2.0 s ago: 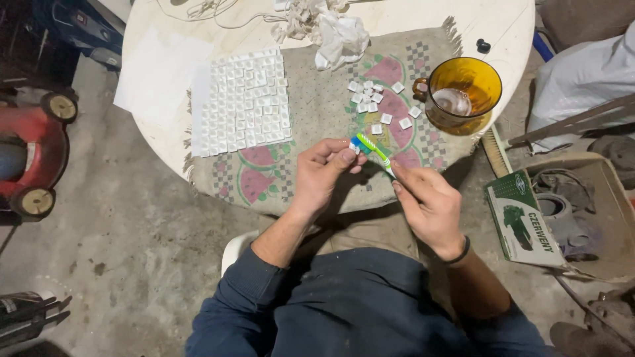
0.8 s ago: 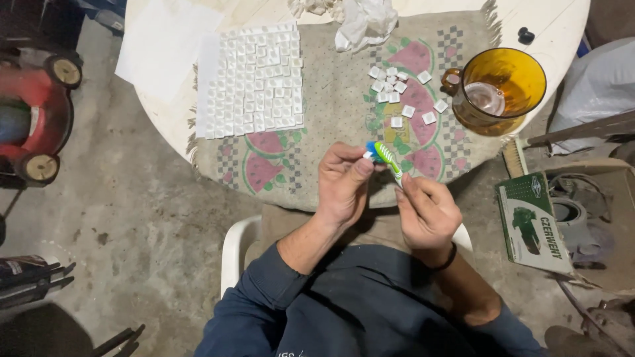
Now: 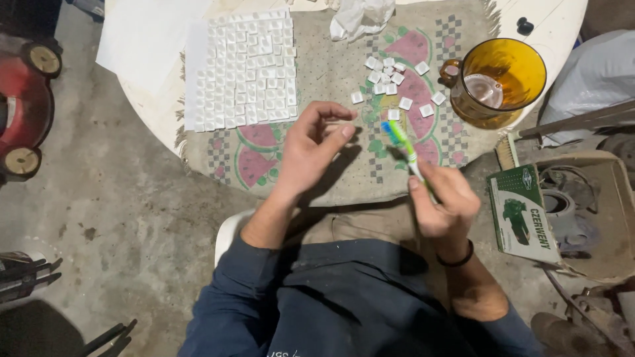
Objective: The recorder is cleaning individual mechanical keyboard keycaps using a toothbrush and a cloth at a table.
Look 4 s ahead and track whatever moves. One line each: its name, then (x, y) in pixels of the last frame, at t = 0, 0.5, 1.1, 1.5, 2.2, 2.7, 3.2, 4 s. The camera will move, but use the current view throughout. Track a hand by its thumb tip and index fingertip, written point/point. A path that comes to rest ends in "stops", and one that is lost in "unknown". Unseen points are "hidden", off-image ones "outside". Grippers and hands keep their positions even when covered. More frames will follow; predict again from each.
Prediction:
green and white toothbrush: (414, 167) (435, 159) (396, 185) (394, 181) (389, 183) (390, 183) (397, 188) (384, 188)
white keycap: (357, 97) (359, 124) (361, 157) (354, 159) (349, 153) (351, 158) (348, 163) (347, 163)
left hand: (346, 123)/(344, 113) (364, 100)/(361, 98) (359, 165)/(368, 149) (350, 168)/(356, 153) (342, 161)/(352, 149) (345, 163)/(356, 153) (347, 173)/(347, 153) (347, 170)/(342, 158)
right hand: (414, 179)/(421, 159) (438, 172)/(444, 147) (402, 195)/(401, 174) (397, 195)/(396, 175) (394, 194)/(391, 177) (396, 193)/(393, 175) (405, 197)/(401, 179) (386, 194)/(385, 175)

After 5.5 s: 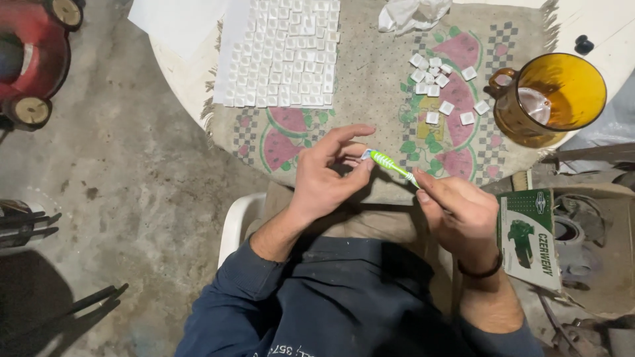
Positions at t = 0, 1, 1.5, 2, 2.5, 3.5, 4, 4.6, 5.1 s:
green and white toothbrush: (413, 179) (427, 187) (416, 186) (422, 190) (430, 202) (456, 206) (417, 210) (614, 129) (606, 103)
white keycap: (366, 156) (371, 164) (379, 155) (383, 163) (371, 185) (386, 198) (379, 185) (372, 171) (375, 163)
left hand: (369, 161)/(367, 126) (374, 172)/(369, 154) (378, 165)/(376, 145) (384, 170)/(375, 129) (372, 192)/(382, 139) (384, 203)/(402, 149) (377, 222)/(408, 167) (366, 180)/(361, 162) (367, 171)/(365, 158)
right hand: (423, 189)/(420, 170) (439, 198)/(436, 179) (417, 194)/(419, 175) (424, 199)/(427, 181) (443, 211)/(432, 191) (443, 216)/(446, 189) (394, 223)/(390, 206) (580, 145)/(587, 116) outside

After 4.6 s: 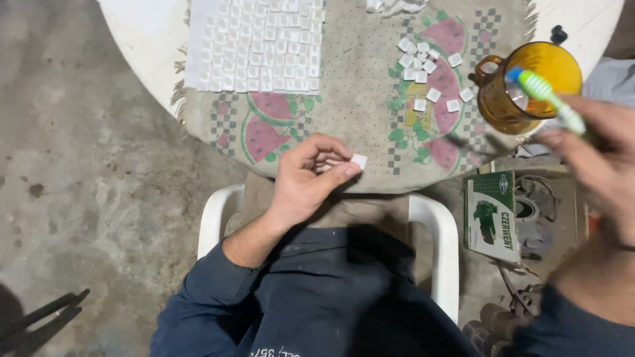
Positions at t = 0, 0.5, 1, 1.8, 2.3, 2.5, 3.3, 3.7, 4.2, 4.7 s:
green and white toothbrush: (573, 121) (561, 97) (571, 101) (415, 163) (415, 170) (414, 173) (407, 181) (403, 185) (421, 150) (399, 141)
white keycap: (358, 162) (360, 154) (360, 155) (371, 138) (369, 142) (365, 142) (360, 156) (361, 158) (346, 147) (328, 133)
left hand: (352, 171)/(346, 153) (353, 161)/(350, 149) (354, 161)/(345, 132) (370, 148)/(352, 120) (369, 151)/(347, 129) (368, 151)/(347, 130) (354, 166)/(348, 152) (352, 166)/(343, 143) (339, 154)/(327, 129) (325, 139)/(313, 116)
right hand: (545, 135)/(549, 109) (592, 105)/(587, 92) (597, 110)/(596, 94) (427, 176)/(423, 165) (427, 177)/(422, 170) (424, 180)/(422, 171) (408, 188)/(413, 175) (406, 188)/(414, 180) (431, 157)/(438, 143) (403, 14)/outside

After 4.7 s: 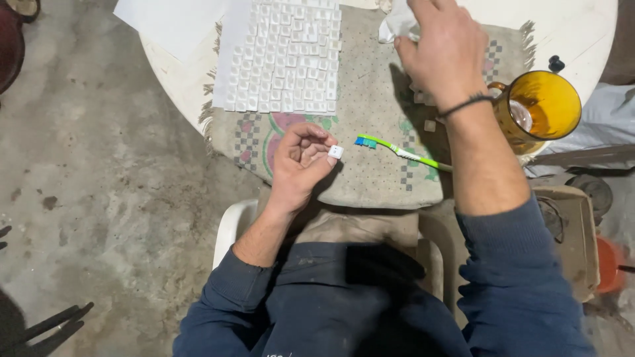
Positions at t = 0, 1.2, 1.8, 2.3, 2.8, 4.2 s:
crumpled white cloth: (399, 24) (400, 192) (376, 202) (379, 192) (367, 195) (364, 194)
left hand: (332, 157)/(321, 135) (369, 193)/(363, 151) (376, 200)/(382, 189) (368, 201)/(373, 187) (355, 193)/(359, 189) (354, 199)/(361, 184)
right hand: (404, 41)/(414, 6) (400, 184)/(400, 174) (389, 197)/(404, 192) (386, 187)/(397, 183) (379, 190)/(390, 185) (380, 197)/(384, 184)

